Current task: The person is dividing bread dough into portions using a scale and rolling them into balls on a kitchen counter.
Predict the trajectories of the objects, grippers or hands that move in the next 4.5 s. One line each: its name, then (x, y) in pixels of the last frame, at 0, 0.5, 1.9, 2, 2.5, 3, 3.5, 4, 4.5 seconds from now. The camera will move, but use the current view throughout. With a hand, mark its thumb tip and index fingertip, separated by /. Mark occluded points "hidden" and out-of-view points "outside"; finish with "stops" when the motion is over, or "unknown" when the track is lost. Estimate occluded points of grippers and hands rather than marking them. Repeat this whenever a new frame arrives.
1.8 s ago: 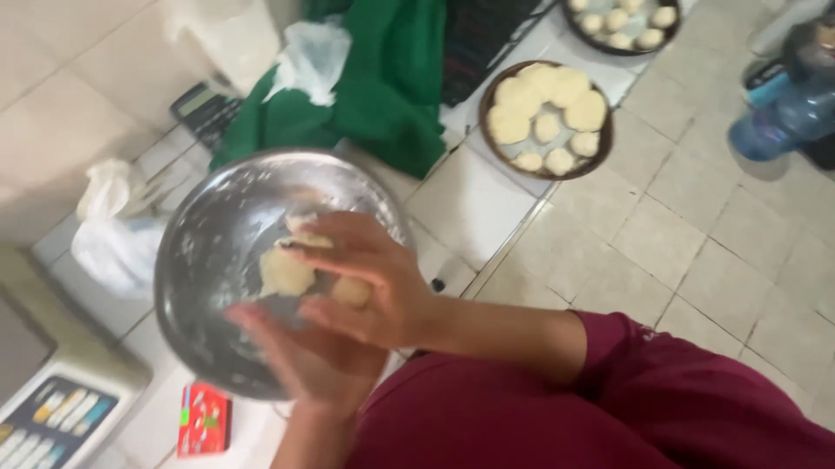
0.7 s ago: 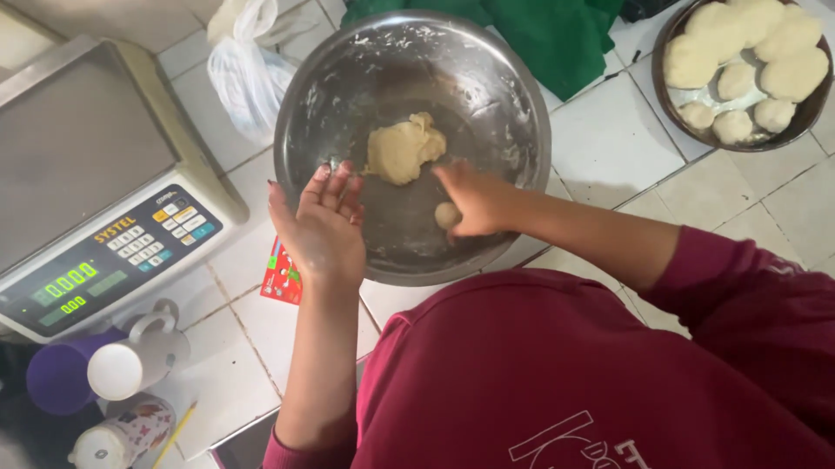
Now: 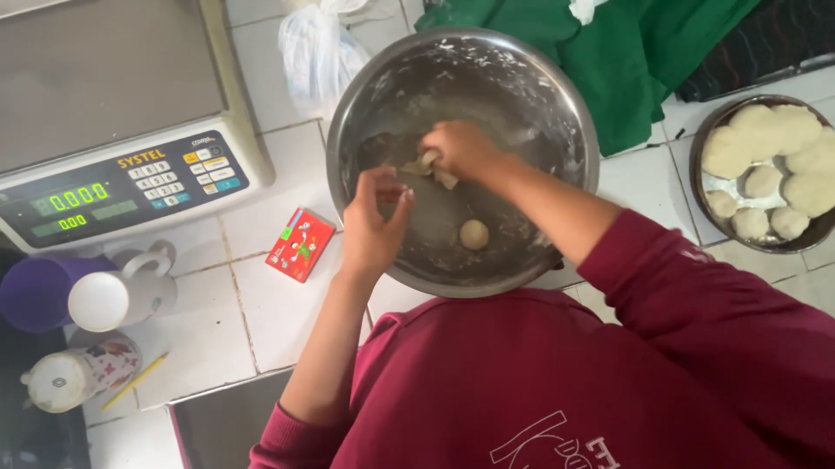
large lump of pale dough: (436, 165) (469, 114) (403, 91) (403, 111) (437, 127) (406, 137) (396, 125) (388, 118) (407, 168)
rough portion of pale dough: hidden hidden (343, 28) (303, 3) (110, 79) (85, 61) stops
left hand: (410, 195)/(390, 172) (473, 171)/(427, 101) (355, 50)/(325, 14) (304, 19)/outside (115, 46)/(90, 55) (372, 162)/(341, 89) (398, 140)/(389, 123) (386, 132)/(374, 116) (289, 95)/(282, 86)
right hand: (434, 162)/(424, 150) (482, 111)/(477, 94) (377, 120)/(384, 37) (392, 125)/(382, 14) (432, 127)/(434, 31) (407, 148)/(395, 59) (419, 165)/(427, 67) (364, 152)/(360, 130) (384, 176)/(378, 107)

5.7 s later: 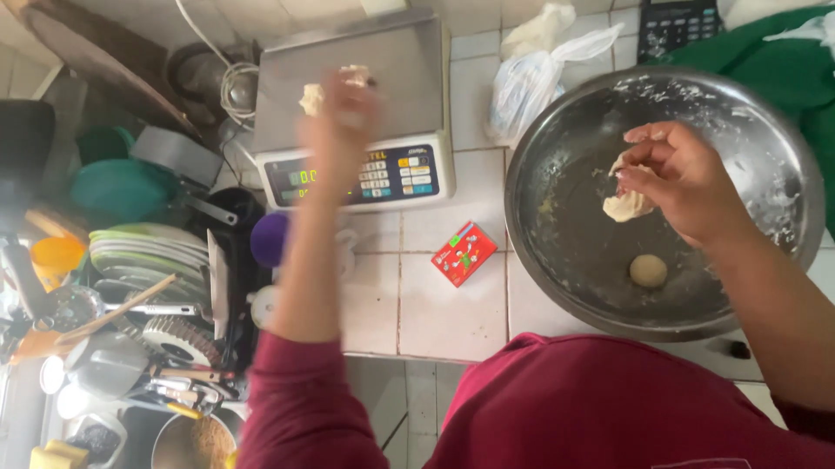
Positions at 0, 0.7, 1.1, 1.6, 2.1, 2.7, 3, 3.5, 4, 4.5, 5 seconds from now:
large lump of pale dough: (630, 197) (603, 200) (601, 202) (605, 232) (610, 237) (634, 222) (634, 218) (634, 221) (636, 221) (628, 224) (597, 213)
small scrap of dough: hidden hidden hidden hidden (547, 206) (431, 143) (371, 110) (269, 54) (339, 120) stops
left hand: (369, 106)/(356, 78) (592, 223)/(583, 197) (580, 224)/(570, 195) (596, 225)/(590, 209) (540, 201)/(539, 194) (301, 66)/(306, 83) (291, 78)/(283, 103) (280, 61)/(266, 52) (288, 60)/(282, 61) (353, 115)/(361, 109) (575, 219)/(574, 205)
right hand: (624, 175)/(627, 143) (619, 203)/(631, 147) (634, 208)/(632, 178) (592, 230)/(593, 200) (602, 228)/(599, 211) (639, 212)/(641, 197) (637, 211)/(639, 195) (636, 211)/(638, 197) (639, 212)/(642, 197) (633, 212)/(635, 198) (620, 235)/(634, 187)

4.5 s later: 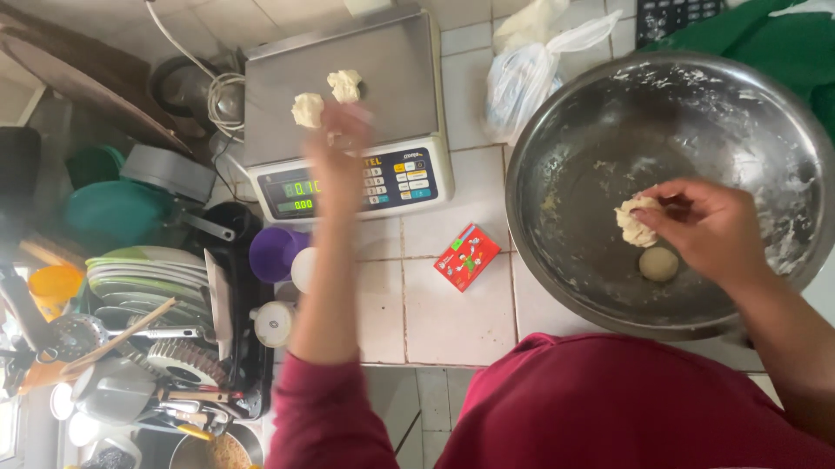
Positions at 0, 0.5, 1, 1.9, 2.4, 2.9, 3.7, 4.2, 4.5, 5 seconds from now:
large lump of pale dough: (638, 220) (607, 213) (626, 211) (613, 195) (725, 168) (743, 179) (742, 172) (771, 160) (561, 122) (323, 79)
rough portion of pale dough: (344, 86) (344, 86) (344, 86) (344, 86) (344, 86) (344, 86) (594, 72) (636, 115) (656, 136) (656, 136)
rough portion of pale dough: (308, 109) (308, 109) (308, 109) (288, 83) (584, 202) stops
left hand: (346, 124)/(354, 117) (582, 217)/(580, 202) (411, 131)/(387, 113) (300, 95)/(282, 77) (577, 176)/(588, 150) (554, 161)/(569, 130) (581, 97)/(573, 58) (686, 165)/(732, 109) (558, 134)/(545, 101) (481, 163)/(487, 145)
right hand: (642, 208)/(644, 192) (631, 235)/(644, 185) (626, 220)/(625, 191) (622, 213)/(621, 188) (724, 180)/(743, 159) (739, 188)/(753, 168) (749, 183)/(764, 162) (774, 162)/(786, 137) (763, 188)/(798, 102) (758, 199)/(770, 162)

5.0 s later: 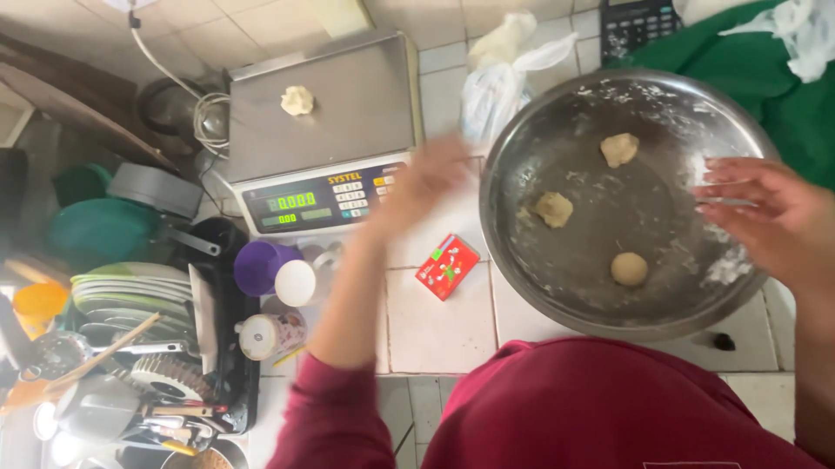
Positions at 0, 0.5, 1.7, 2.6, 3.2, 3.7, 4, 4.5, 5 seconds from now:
large lump of pale dough: (298, 100) (298, 100) (630, 252) (658, 243) (678, 237) (648, 258) (634, 268) (693, 231) (654, 203)
left hand: (450, 178)/(457, 161) (456, 197)/(459, 174) (513, 209)/(610, 175) (613, 208)/(588, 150) (576, 193)/(641, 112) (562, 204)/(706, 158) (556, 200)/(652, 167) (612, 221)/(643, 180) (583, 168)/(547, 140)
right hand: (709, 209)/(717, 173) (709, 196)/(718, 183) (616, 241)/(636, 189) outside (682, 303)/(670, 235) (642, 267)/(673, 217) (626, 296)/(662, 221) (681, 223)/(709, 154) (652, 172)/(677, 157)

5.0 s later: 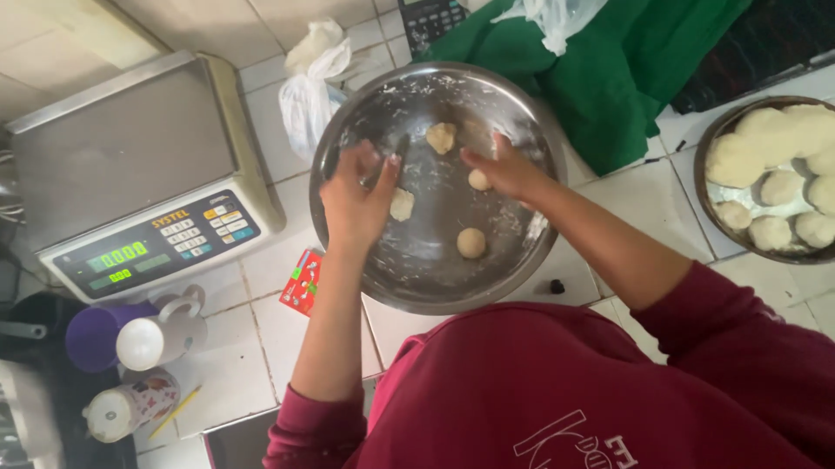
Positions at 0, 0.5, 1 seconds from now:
rough portion of pale dough: (401, 205) (400, 186) (407, 211)
left hand: (390, 162)/(358, 140) (404, 186)/(403, 175) (353, 184)/(381, 116)
right hand: (466, 152)/(492, 133) (532, 147)/(527, 133) (444, 191)/(435, 138)

